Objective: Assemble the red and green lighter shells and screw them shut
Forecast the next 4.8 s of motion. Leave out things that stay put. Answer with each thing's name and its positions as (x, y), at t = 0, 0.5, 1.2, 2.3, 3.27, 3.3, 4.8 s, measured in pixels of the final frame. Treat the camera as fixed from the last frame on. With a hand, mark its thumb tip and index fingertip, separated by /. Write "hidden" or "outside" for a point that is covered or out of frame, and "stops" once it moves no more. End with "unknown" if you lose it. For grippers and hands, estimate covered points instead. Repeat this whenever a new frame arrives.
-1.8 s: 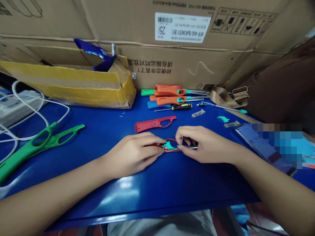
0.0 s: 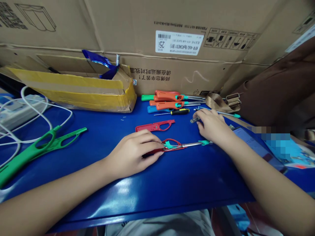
small clear lighter fuel tank: (196, 119) (169, 140) (155, 132) (155, 137) (156, 138) (156, 138) (157, 142)
left hand: (161, 153)/(166, 150) (164, 144)/(164, 133) (159, 133)/(155, 137) (161, 139)/(161, 137) (162, 137)/(161, 138) (162, 137)/(161, 138) (162, 142)/(166, 144)
right hand: (199, 123)/(193, 120) (171, 144)/(168, 141) (170, 145)/(169, 138) (172, 143)/(170, 143) (171, 144)/(168, 147) (171, 144)/(168, 147) (172, 145)/(168, 150)

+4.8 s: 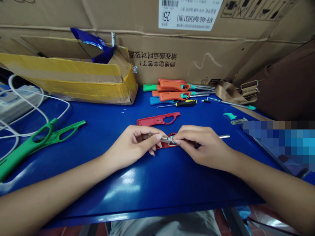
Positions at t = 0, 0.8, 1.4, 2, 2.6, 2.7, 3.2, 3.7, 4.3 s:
small clear lighter fuel tank: (160, 138) (160, 135) (160, 137) (161, 136) (160, 134) (160, 134) (160, 136) (156, 137) (151, 142)
left hand: (166, 137)/(170, 139) (165, 136)/(167, 135) (165, 137)/(170, 137) (167, 137)/(170, 138) (165, 135)/(167, 133) (166, 136)/(168, 134) (166, 138)/(169, 136) (162, 141)/(165, 136) (156, 145)/(161, 144)
right hand: (177, 140)/(172, 146) (177, 138)/(172, 140) (178, 140)/(173, 142) (176, 141)/(172, 142) (178, 137)/(174, 139) (178, 136)/(174, 139) (178, 138)/(172, 142) (175, 145)/(168, 136) (175, 150)/(164, 139)

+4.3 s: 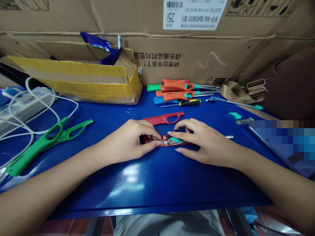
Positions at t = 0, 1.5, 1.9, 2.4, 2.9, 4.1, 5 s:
red lighter body with teal trigger and metal nozzle: (173, 141) (176, 136) (175, 137) (176, 135) stops
red lighter shell cover: (162, 119) (162, 119) (162, 119) (162, 119) (162, 119) (165, 119) (180, 112)
small clear lighter fuel tank: (156, 140) (163, 136) (163, 136) hidden hidden hidden (160, 137)
left hand: (160, 144)/(165, 143) (161, 140)/(164, 136) (162, 142)/(167, 137) (160, 142)/(175, 138) (158, 142)/(173, 139) (159, 142)/(175, 140) (163, 140)/(170, 127)
right hand: (179, 149)/(168, 138) (184, 146)/(173, 130) (183, 148)/(169, 132) (187, 136)/(184, 137) (185, 139)/(183, 141) (194, 125)/(178, 122) (193, 119)/(194, 119)

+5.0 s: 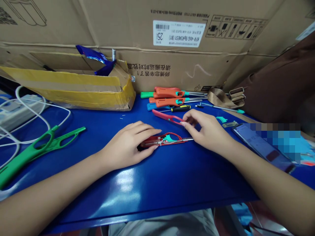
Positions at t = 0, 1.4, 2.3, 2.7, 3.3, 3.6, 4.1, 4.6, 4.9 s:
red lighter shell cover: (170, 118) (162, 139) (162, 140) (162, 140) (162, 139) (163, 140) stops
left hand: (155, 145)/(162, 132) (155, 146)/(157, 138) (155, 146)/(157, 139) (155, 146)/(158, 141) (154, 147)/(159, 137) (154, 147)/(159, 139) (157, 147)/(162, 141) stops
right hand: (183, 124)/(184, 124) (169, 144)/(167, 134) (171, 144)/(166, 135) (169, 144)/(164, 132) (175, 145)/(166, 131) (175, 145)/(166, 132) (173, 144)/(167, 135) stops

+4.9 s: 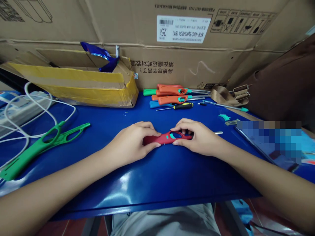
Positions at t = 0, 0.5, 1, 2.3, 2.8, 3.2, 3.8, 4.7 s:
red lighter shell cover: (165, 138) (164, 135) (165, 135) (165, 135) (164, 134) (176, 122) stops
left hand: (160, 144)/(163, 139) (154, 144)/(161, 134) (160, 141)/(164, 136) (158, 143)/(160, 130) (159, 143)/(160, 129) (157, 143)/(158, 114) (160, 146)/(171, 143) (159, 147)/(171, 143)
right hand: (174, 142)/(170, 134) (174, 138)/(168, 130) (174, 139)/(171, 136) (176, 138)/(177, 138) (178, 134)/(178, 134) (187, 120)/(185, 122) (182, 144)/(179, 149) (180, 143)/(178, 149)

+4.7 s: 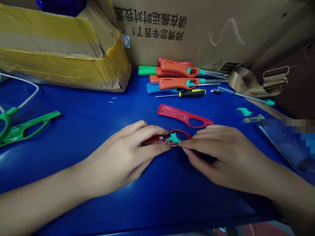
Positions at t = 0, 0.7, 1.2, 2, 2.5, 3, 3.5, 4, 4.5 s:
right hand: (186, 149)/(183, 155) (188, 148)/(184, 155) (187, 149)/(190, 159) (186, 150)/(189, 159) (186, 151)/(192, 163) (187, 149)/(192, 162) (187, 151)/(195, 165) (186, 151)/(192, 167) (193, 146)/(192, 157)

